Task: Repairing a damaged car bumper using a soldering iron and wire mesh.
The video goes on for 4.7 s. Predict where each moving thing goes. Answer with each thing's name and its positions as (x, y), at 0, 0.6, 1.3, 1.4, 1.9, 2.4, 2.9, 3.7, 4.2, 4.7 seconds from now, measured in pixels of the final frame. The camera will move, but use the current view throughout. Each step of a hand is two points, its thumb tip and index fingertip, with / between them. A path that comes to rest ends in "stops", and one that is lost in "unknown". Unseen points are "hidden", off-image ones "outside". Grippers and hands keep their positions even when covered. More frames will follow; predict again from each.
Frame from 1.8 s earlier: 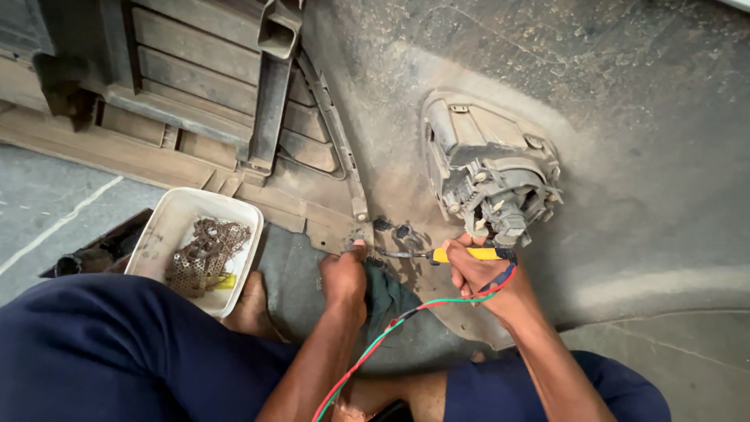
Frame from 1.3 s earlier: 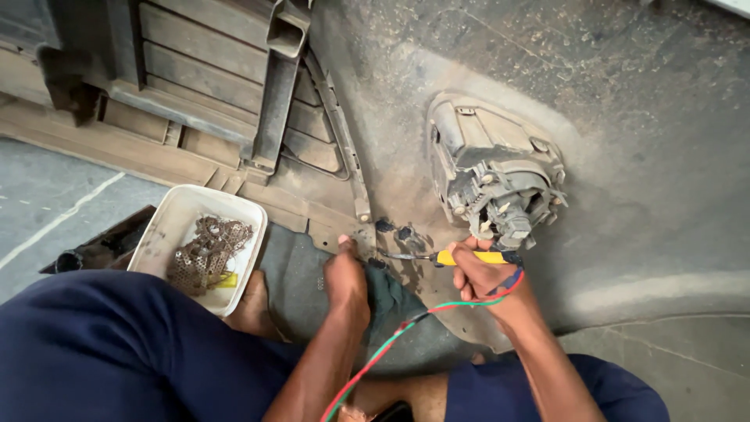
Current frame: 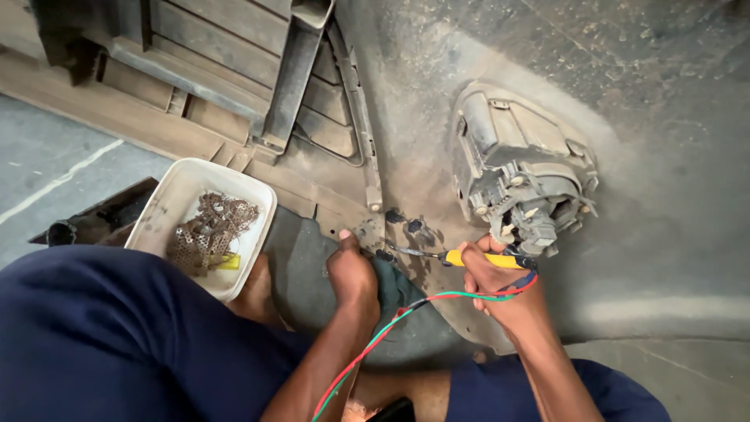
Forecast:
yellow-handled soldering iron: (458, 258) (459, 258) (456, 258) (457, 258) (459, 257) (464, 247) (467, 242) (465, 243) (463, 239) (462, 237)
right hand: (463, 247)/(466, 265) (466, 247)/(466, 266) (464, 246)/(466, 268) (465, 247)/(467, 269) (466, 246)/(466, 266) (477, 240)/(468, 246) (482, 233)/(472, 236) (477, 235)/(467, 239) (477, 227)/(466, 230) (474, 229)/(464, 234)

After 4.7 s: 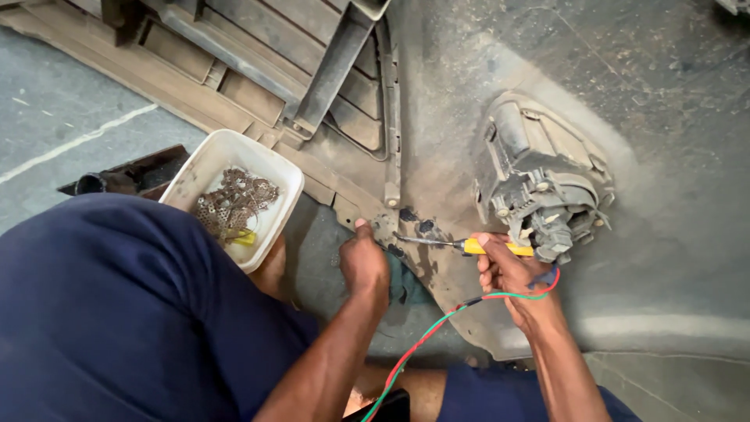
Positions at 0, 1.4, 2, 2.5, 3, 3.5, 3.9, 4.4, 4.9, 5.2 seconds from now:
yellow-handled soldering iron: (475, 246) (475, 243) (476, 243) (476, 245) (471, 256) (471, 271) (480, 260) (477, 256) (472, 252) (471, 251)
right hand: (488, 239)/(476, 243) (487, 236)/(474, 240) (488, 235)/(479, 240) (484, 237)/(479, 243) (483, 248)/(473, 255) (484, 262)/(473, 265) (494, 251)/(483, 258) (492, 247)/(482, 253) (486, 240)/(474, 253) (483, 238)/(474, 253)

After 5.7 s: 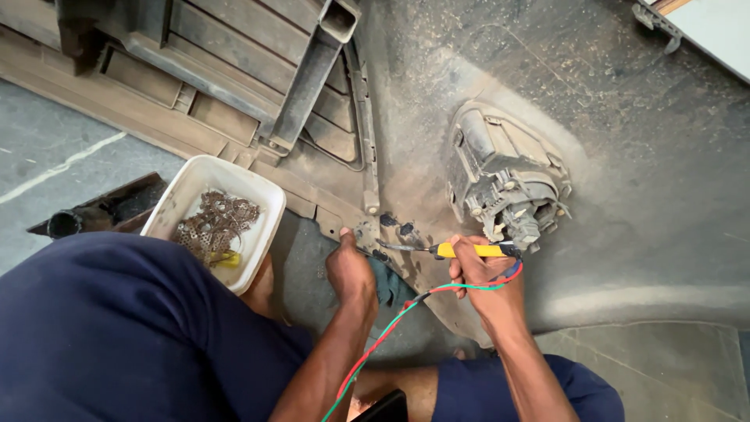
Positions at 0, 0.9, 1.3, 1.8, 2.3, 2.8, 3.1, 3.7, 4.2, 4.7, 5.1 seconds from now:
right hand: (456, 239)/(452, 251) (459, 239)/(452, 247) (459, 240)/(452, 247) (459, 239)/(451, 252) (460, 236)/(452, 248) (462, 234)/(451, 239) (461, 235)/(451, 242) (460, 235)/(453, 243) (472, 242)/(457, 247) (459, 235)/(443, 233) (478, 245)/(463, 249)

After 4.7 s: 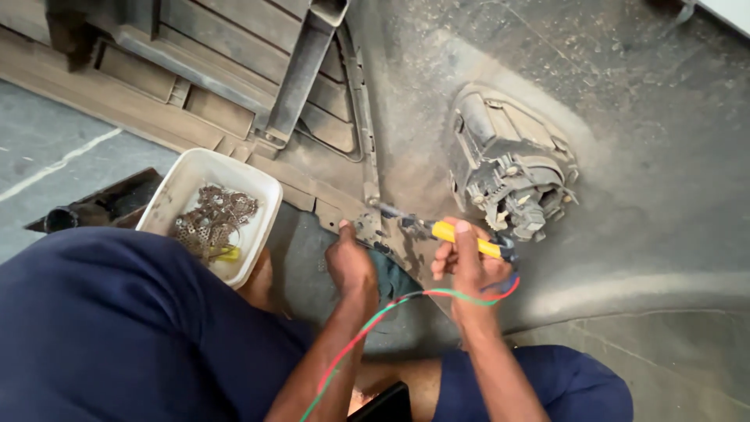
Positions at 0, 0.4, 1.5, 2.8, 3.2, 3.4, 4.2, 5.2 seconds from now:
yellow-handled soldering iron: (444, 231) (460, 248) (448, 242) stops
left hand: (342, 220)/(361, 239) (341, 219)/(361, 239) (342, 218)/(366, 241) (344, 215)/(362, 234) (344, 214)/(363, 232) (346, 215)/(365, 231) (344, 216)/(361, 219) (345, 216)/(362, 220)
right hand: (461, 228)/(445, 226) (482, 237)/(466, 242) (464, 228)/(451, 239) (452, 225)/(449, 239) (453, 226)/(450, 241) (454, 226)/(451, 244) (454, 229)/(452, 250) (453, 228)/(450, 252)

